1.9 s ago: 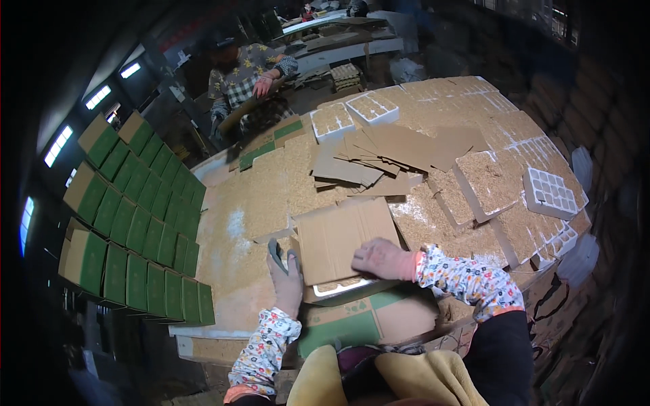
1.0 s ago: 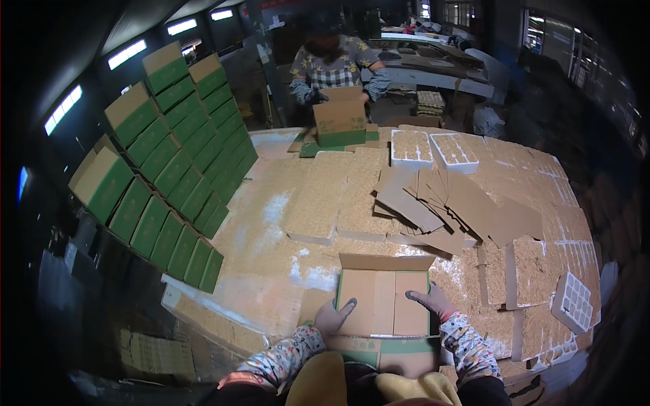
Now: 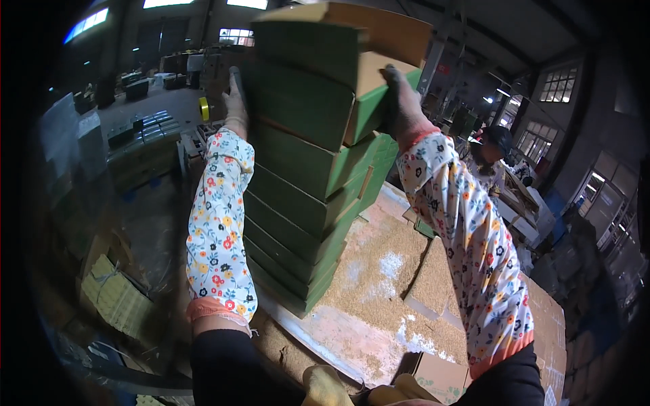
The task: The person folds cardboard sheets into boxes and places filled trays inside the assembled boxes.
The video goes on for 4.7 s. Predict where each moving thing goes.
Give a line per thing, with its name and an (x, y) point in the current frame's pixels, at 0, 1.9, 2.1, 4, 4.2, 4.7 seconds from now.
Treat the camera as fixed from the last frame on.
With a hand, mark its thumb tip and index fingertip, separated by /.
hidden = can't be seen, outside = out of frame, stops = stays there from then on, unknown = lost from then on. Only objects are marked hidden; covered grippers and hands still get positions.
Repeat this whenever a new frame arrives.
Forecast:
green and brown cardboard box: (330, 76) hidden hidden hidden hidden (399, 99)
green and brown cardboard box: (439, 378) (439, 378) (439, 378) (415, 295) (425, 300) (498, 365)
left hand: (238, 71)/(231, 71) (270, 261)/(250, 254) (264, 282)/(248, 281) (331, 338)/(314, 326) (330, 319)/(313, 317) (475, 341)/(468, 321)
right hand: (399, 65)/(385, 79) (296, 183)/(321, 141) (350, 319)/(356, 293) (413, 338)/(414, 338) (450, 335)/(450, 334) (531, 373)/(543, 368)

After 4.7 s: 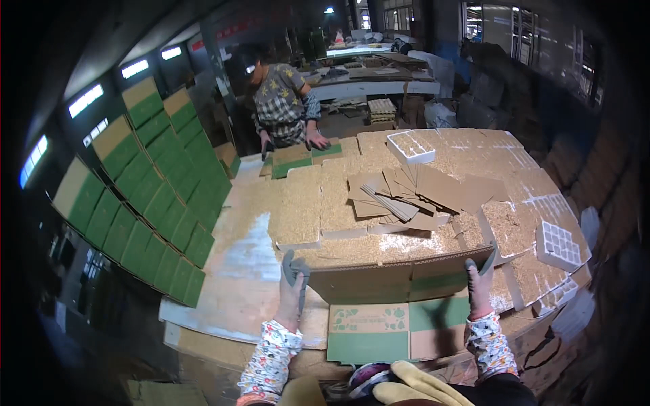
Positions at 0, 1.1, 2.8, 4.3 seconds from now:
green and brown cardboard box: (396, 276) (394, 306) (392, 299) (406, 281)
filled white foam tray: (508, 228) (508, 228) (454, 255) (404, 282)
left hand: (307, 272)/(294, 251) (379, 289)/(349, 274) (359, 245)/(367, 248) (359, 248)/(344, 237)
right hand: (470, 263)/(496, 242) (431, 316)/(434, 280) (494, 260)/(485, 260) (442, 200)/(441, 193)

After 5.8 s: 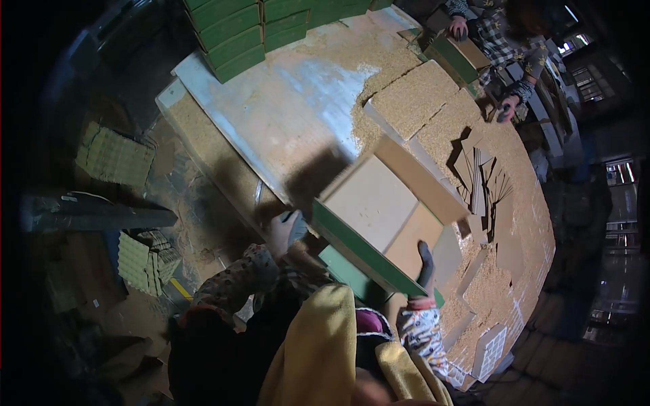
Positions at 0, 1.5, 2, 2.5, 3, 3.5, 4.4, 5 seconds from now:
green and brown cardboard box: (384, 223) (292, 141) stops
green and brown cardboard box: (350, 274) (402, 274) (437, 244) (433, 255) (420, 259) (422, 244) (396, 248) (415, 251)
brown cardboard sheet: (371, 203) (280, 140) stops
filled white foam tray: hidden (474, 356) (474, 356) (474, 356) (474, 356) (474, 356) (463, 340) (477, 295)
left hand: (299, 212)/(303, 217) (404, 248)/(403, 237) (426, 218)/(427, 199) (433, 317)/(427, 296) (429, 258)/(430, 213) (370, 251)/(387, 234) (402, 200)/(415, 192) (436, 198)/(438, 201)
right hand: (426, 243)/(418, 237) (420, 305)/(424, 293) (502, 296)/(501, 297) (481, 277)/(496, 272) (437, 306)/(469, 286) (460, 294)/(462, 281) (445, 353)/(440, 351) (463, 339)/(476, 330)

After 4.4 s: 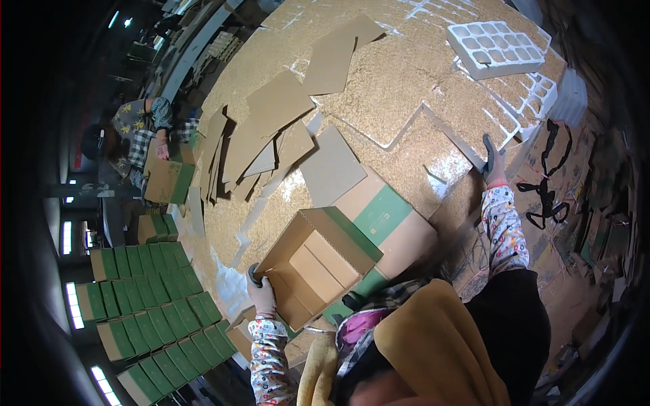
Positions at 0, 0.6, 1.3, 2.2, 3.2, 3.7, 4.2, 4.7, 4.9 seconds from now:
green and brown cardboard box: (317, 264) (305, 262) (310, 257) (313, 271) (316, 261) (276, 310) (244, 344) stops
green and brown cardboard box: (386, 228) (386, 228) (386, 228) (386, 228) (386, 228) (386, 228) (386, 228) (371, 225) (342, 207)
brown cardboard sheet: (331, 165) (331, 165) (331, 165) (249, 248) (304, 267) (276, 320) (240, 351) stops
filled white foam tray: (465, 114) (323, 207) (318, 253) (318, 253) hidden hidden hidden hidden hidden
left hand: (265, 280)/(258, 267) (258, 245)/(262, 238) (272, 260)/(261, 256) (253, 286)/(221, 273) (304, 268)/(300, 264) (247, 369)/(248, 357) (305, 353)/(312, 348) (304, 279)/(293, 284) (267, 294)/(260, 291)
right hand: (488, 137)/(491, 137) (405, 203)/(387, 184) (360, 178)/(366, 146) (318, 227)/(305, 225) (334, 219)/(335, 206) (307, 281)/(313, 273) (276, 327)/(279, 310) (383, 199)/(387, 178) (371, 146)/(370, 139)

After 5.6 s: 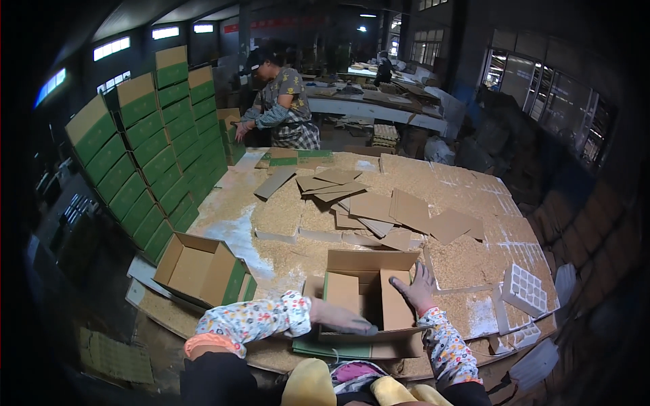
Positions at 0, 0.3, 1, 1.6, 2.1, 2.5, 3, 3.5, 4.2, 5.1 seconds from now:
green and brown cardboard box: (370, 296) (371, 296) (380, 275) (379, 282) (367, 278) (371, 314) (371, 284) (371, 288) (368, 288) (312, 273)
brown cardboard sheet: (449, 226) (449, 226) (449, 226) (449, 226) (449, 226) (449, 226) (449, 226) (433, 253) (368, 290) (291, 259)
filled white foam tray: (457, 266) (457, 266) (457, 266) (457, 264) (426, 251) (378, 273) (362, 295) (362, 295) hidden hidden
left hand: (371, 320)/(364, 307) (353, 296)/(328, 270) (316, 298)/(313, 279) (315, 267)/(319, 251) (325, 255)/(324, 244) (340, 249)/(345, 250) (329, 265)/(326, 251) (337, 264)/(333, 251) (348, 279)/(350, 263) (164, 297)/(181, 304)
right hand: (398, 279)/(421, 263) (420, 263)/(419, 261) (400, 284)/(409, 281) (453, 278)/(464, 295) (451, 274)/(445, 265) (415, 275)/(412, 262) (412, 250)/(424, 246) (454, 252)/(453, 254) (399, 278)/(392, 272) (348, 288)/(346, 289)

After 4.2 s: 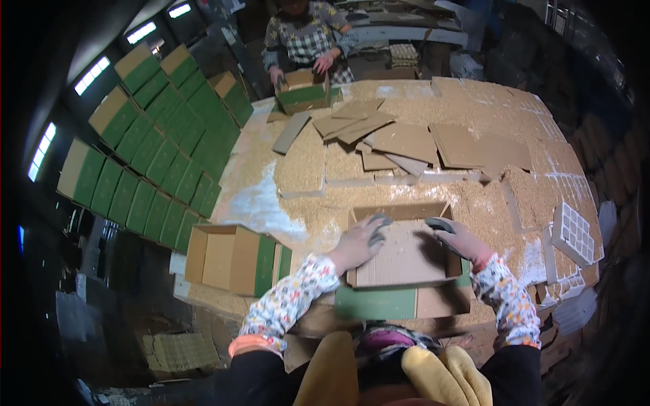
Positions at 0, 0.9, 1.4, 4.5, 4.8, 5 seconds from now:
green and brown cardboard box: (404, 249) (334, 247) (212, 252) stops
green and brown cardboard box: (401, 302) (401, 302) (401, 302) (387, 269) (388, 252) (399, 256)
brown cardboard sheet: (404, 254) (307, 238) (194, 253) stops
filled white foam tray: (528, 198) (528, 198) (528, 198) (518, 206) (493, 201) (461, 219)
left hand: (381, 241)/(381, 221) (202, 293)/(221, 293) (283, 313)/(282, 308) (348, 235)/(352, 222) (355, 212)/(354, 204) (359, 201)/(370, 203)
right hand: (439, 234)/(431, 224) (378, 261)/(379, 255) (299, 278)/(316, 257) (529, 226)/(529, 226) (515, 245)/(519, 233) (502, 243)/(501, 219)

